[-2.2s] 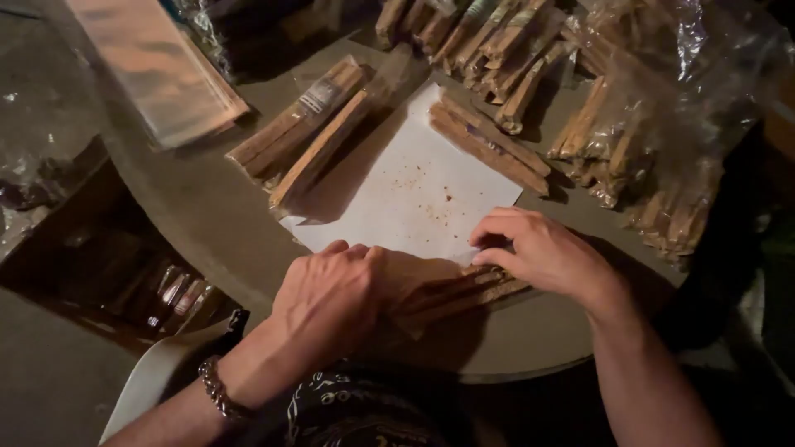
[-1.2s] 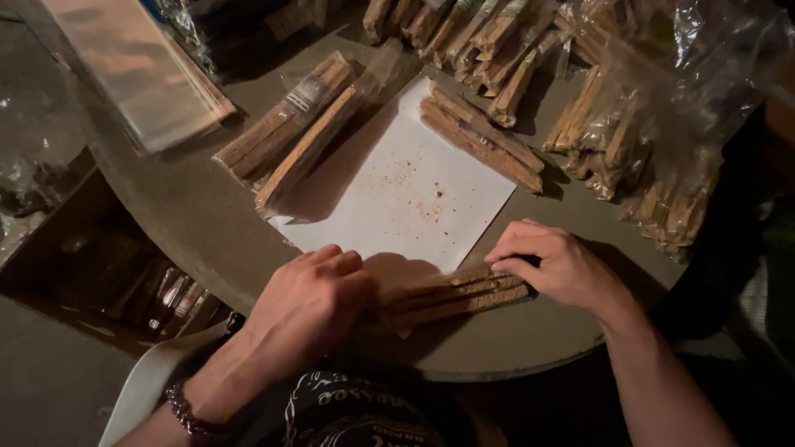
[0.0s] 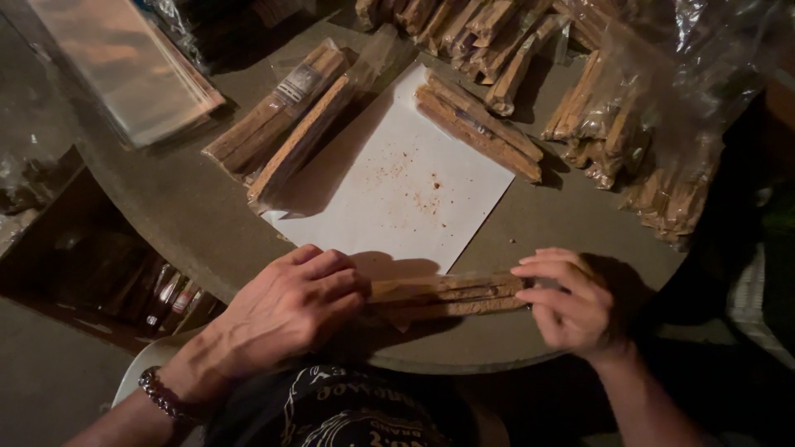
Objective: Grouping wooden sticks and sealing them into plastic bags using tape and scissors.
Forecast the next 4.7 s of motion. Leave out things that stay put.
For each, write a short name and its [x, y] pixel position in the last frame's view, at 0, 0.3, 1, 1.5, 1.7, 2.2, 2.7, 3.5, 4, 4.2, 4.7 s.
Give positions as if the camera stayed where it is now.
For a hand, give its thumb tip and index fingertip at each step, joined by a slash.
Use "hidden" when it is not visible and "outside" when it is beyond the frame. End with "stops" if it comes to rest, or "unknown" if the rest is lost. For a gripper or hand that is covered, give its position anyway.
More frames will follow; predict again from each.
clear plastic bag of wooden sticks: [441, 296] [434, 297] [409, 302] [407, 302] [428, 301] [437, 299] [435, 298] [446, 297] [447, 299] [448, 298] [440, 299]
left hand: [362, 311]/[363, 299] [361, 318]/[366, 301] [318, 313]/[323, 312] [374, 345]/[377, 324] [399, 337]/[415, 315] [395, 336]/[401, 327] [261, 299]/[284, 284] [359, 317]/[376, 305] [344, 328]/[340, 323] [336, 325]/[342, 316] [347, 288]/[333, 302]
right hand: [540, 289]/[520, 298] [436, 342]/[455, 269] [447, 309]/[431, 292] [453, 303]/[431, 301] [442, 305]/[429, 301] [424, 315]/[387, 293] [410, 313]/[387, 300] [415, 312]/[382, 306] [414, 314]/[388, 304] [427, 310]/[385, 309] [396, 323]/[370, 319]

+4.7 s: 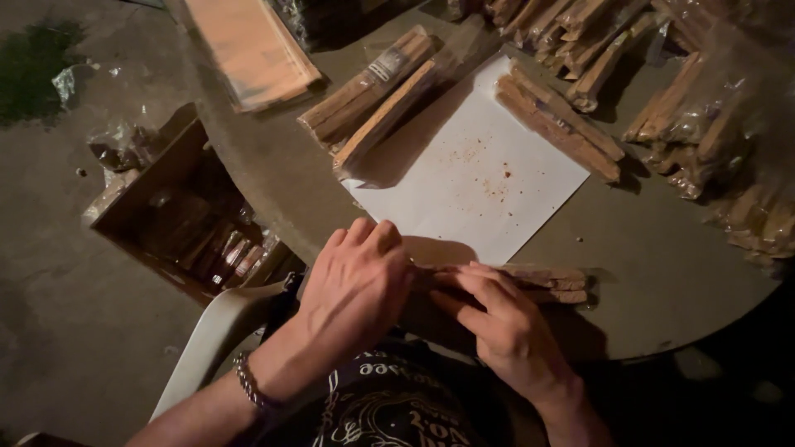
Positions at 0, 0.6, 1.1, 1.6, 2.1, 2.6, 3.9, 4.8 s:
clear plastic bag of wooden sticks: [503, 283] [506, 284] [515, 281] [524, 278] [519, 281] [520, 278] [526, 274] [531, 281]
left hand: [412, 260]/[396, 273] [398, 252]/[384, 282] [421, 287]/[422, 296] [416, 280]/[432, 298] [429, 290]/[435, 300] [429, 302]/[435, 304] [464, 281]/[478, 250] [464, 265]/[464, 229]
right hand: [458, 297]/[432, 291] [460, 303]/[433, 291] [474, 301]/[437, 300] [482, 299]/[450, 302] [473, 290]/[440, 305] [469, 295]/[447, 311] [494, 295]/[473, 245] [492, 290]/[475, 252]

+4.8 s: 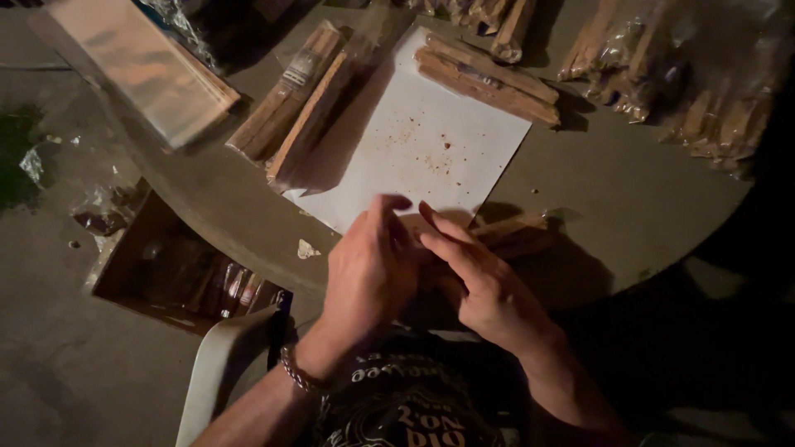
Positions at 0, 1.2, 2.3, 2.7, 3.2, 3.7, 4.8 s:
clear plastic bag of wooden sticks: [479, 243] [438, 249] [422, 194] [440, 154] [437, 153] [444, 148] [431, 127]
left hand: [414, 244]/[406, 209] [369, 239]/[365, 213] [360, 220]/[336, 138] [468, 173]/[468, 177] [433, 132]/[462, 118] [358, 20]/[397, 25] outside
right hand: [445, 261]/[414, 229] [439, 268]/[448, 215] [449, 170]/[454, 177] [461, 111]/[467, 107] [514, 210]/[499, 173] [538, 173]/[512, 159] [522, 203]/[503, 194]

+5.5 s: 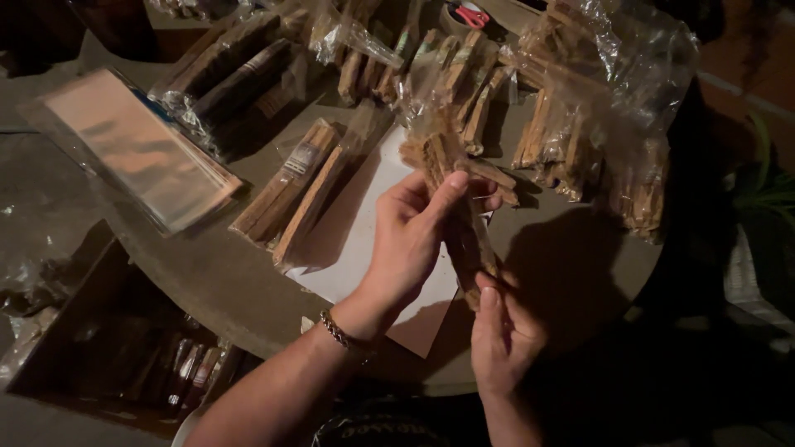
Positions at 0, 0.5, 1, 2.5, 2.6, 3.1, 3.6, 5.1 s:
clear plastic bag of wooden sticks: [456, 214] [454, 190] [444, 204] [453, 208] [454, 207] [453, 209] [453, 208] [460, 215]
left hand: [462, 175]/[481, 188] [502, 162]/[489, 183] [475, 184]/[470, 200] [479, 200]/[470, 215] [469, 204]/[479, 209] [473, 206]/[481, 212] [483, 199]/[472, 218] [490, 208]/[475, 227]
right hand: [490, 290]/[479, 277] [506, 142]/[484, 140] [483, 101]/[465, 94] [583, 59]/[559, 62] [604, 54]/[547, 67] [589, 89]/[512, 92] [495, 130]/[471, 121] [540, 103]/[522, 109]

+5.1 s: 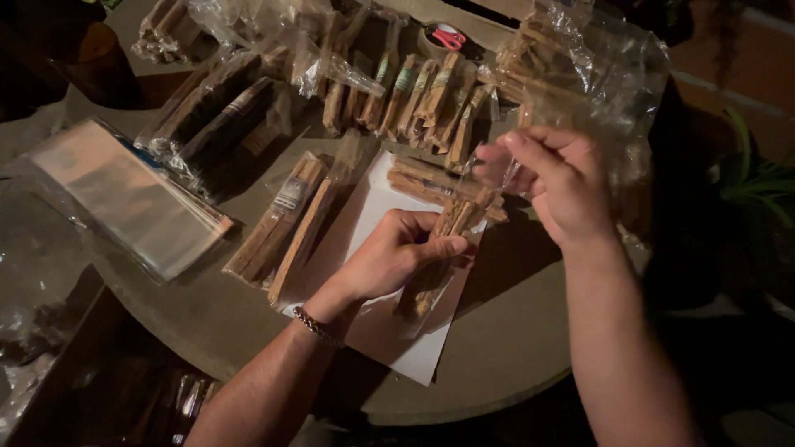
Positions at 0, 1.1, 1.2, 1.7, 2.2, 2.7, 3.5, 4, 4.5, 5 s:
clear plastic bag of wooden sticks: [447, 246] [407, 202] [406, 201] [411, 204] [407, 204] [430, 233] [459, 252] [451, 239] [431, 203] [424, 217]
left hand: [475, 241]/[463, 259] [424, 177]/[432, 188] [421, 176]/[425, 194] [429, 183]/[428, 201] [430, 183]/[429, 207] [453, 213]/[436, 237] [477, 246]/[472, 265] [480, 234]/[465, 251] [444, 211]/[421, 240] [438, 221]/[401, 249]
right hand: [515, 132]/[500, 137] [403, 275]/[403, 297] [409, 273]/[413, 296] [397, 278]/[400, 296] [524, 253]/[523, 295] [457, 221]/[463, 204] [526, 146]/[506, 155] [512, 118]/[491, 129] [480, 92]/[456, 105] [466, 94]/[440, 111]

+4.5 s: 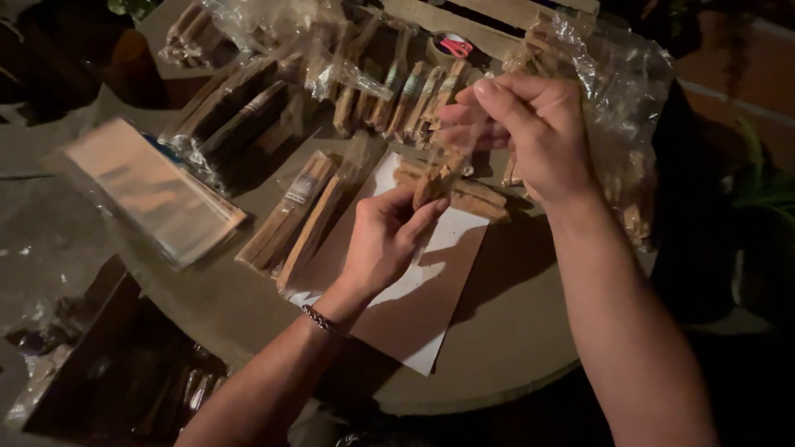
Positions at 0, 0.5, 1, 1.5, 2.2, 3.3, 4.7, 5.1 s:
clear plastic bag of wooden sticks: [431, 192] [424, 205] [424, 207] [424, 210] [419, 211] [424, 216] [410, 295] [411, 300]
left hand: [443, 201]/[422, 229] [438, 210]/[402, 236] [439, 214]/[431, 233] [440, 214]/[446, 223] [442, 213]/[427, 238] [448, 217]/[440, 233] [414, 199]/[411, 197] [409, 203]/[408, 200]
right hand: [476, 87]/[454, 100] [463, 88]/[440, 105] [460, 91]/[437, 104] [457, 149]/[433, 152] [611, 31]/[574, 40] [433, 145]/[424, 143] [402, 184]/[403, 183] [411, 189]/[411, 188]

